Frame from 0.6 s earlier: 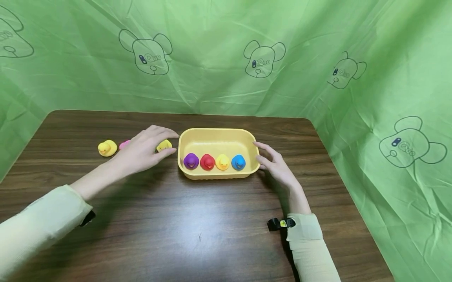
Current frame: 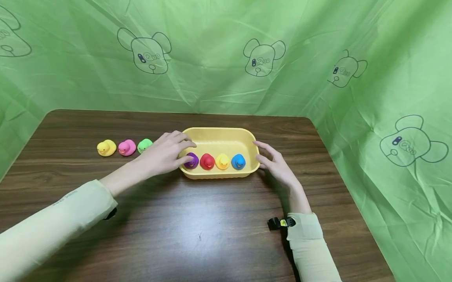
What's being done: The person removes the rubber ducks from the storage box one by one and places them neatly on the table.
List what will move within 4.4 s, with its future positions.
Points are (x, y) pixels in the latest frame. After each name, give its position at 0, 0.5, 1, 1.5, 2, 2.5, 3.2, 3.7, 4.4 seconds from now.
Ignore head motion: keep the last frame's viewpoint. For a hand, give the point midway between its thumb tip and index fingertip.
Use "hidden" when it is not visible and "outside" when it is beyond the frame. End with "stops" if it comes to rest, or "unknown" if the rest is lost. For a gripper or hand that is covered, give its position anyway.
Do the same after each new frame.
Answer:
purple rubber duck: (191, 161) (192, 160) (192, 160) (192, 160) (192, 161) (194, 159) (188, 151) (177, 148) (164, 156)
left hand: (192, 153) (194, 158) (194, 161) (193, 162) (192, 162) (195, 159) (187, 151) (176, 149) (162, 156)

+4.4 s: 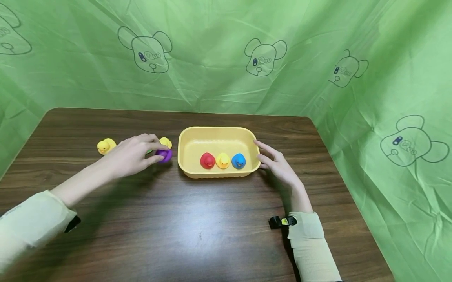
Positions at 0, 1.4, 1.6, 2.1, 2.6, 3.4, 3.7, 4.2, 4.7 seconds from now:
left hand: (162, 155) (161, 163) (162, 164) (162, 163) (170, 152) (196, 145) (207, 148) (212, 151) (212, 155)

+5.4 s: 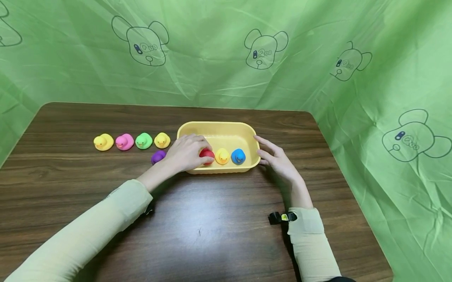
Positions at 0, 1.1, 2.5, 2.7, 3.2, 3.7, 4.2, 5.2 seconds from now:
red rubber duck: (207, 157) (208, 150) (173, 141) (168, 141) (156, 143) (145, 148) (141, 156) (141, 159)
left hand: (210, 157) (210, 152) (175, 143) (170, 142) (157, 143) (147, 149) (139, 157) (140, 160)

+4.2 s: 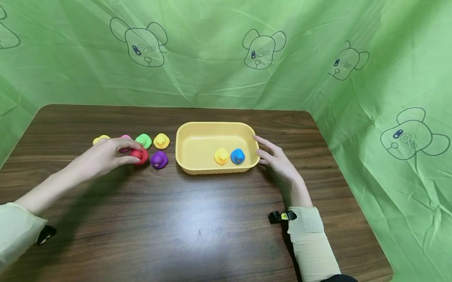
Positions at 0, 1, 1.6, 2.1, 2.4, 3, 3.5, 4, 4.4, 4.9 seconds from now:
left hand: (138, 158) (139, 161) (140, 159) (148, 151) (157, 147) (186, 140) (204, 141) (221, 144) (225, 144) (227, 149)

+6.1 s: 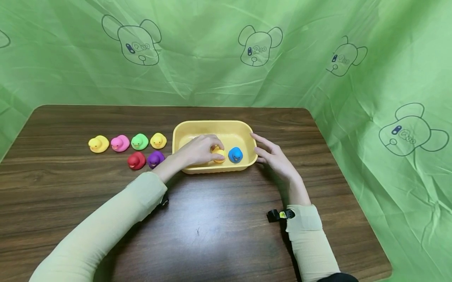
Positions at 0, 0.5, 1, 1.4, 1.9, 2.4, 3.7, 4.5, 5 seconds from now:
yellow rubber duck: (219, 155) (219, 152) (214, 148) (203, 147) (188, 145) (173, 145) (126, 147) (114, 156) (116, 160)
left hand: (222, 156) (223, 152) (217, 148) (206, 147) (189, 146) (173, 144) (122, 145) (109, 156) (112, 159)

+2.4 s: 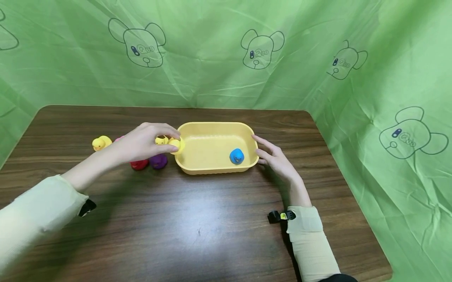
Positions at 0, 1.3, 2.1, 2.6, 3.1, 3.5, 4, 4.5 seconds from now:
yellow rubber duck: (177, 146) (130, 147) (118, 156) (120, 160) stops
left hand: (176, 145) (126, 145) (113, 155) (116, 159) (118, 160) (117, 161) (117, 161) (115, 154)

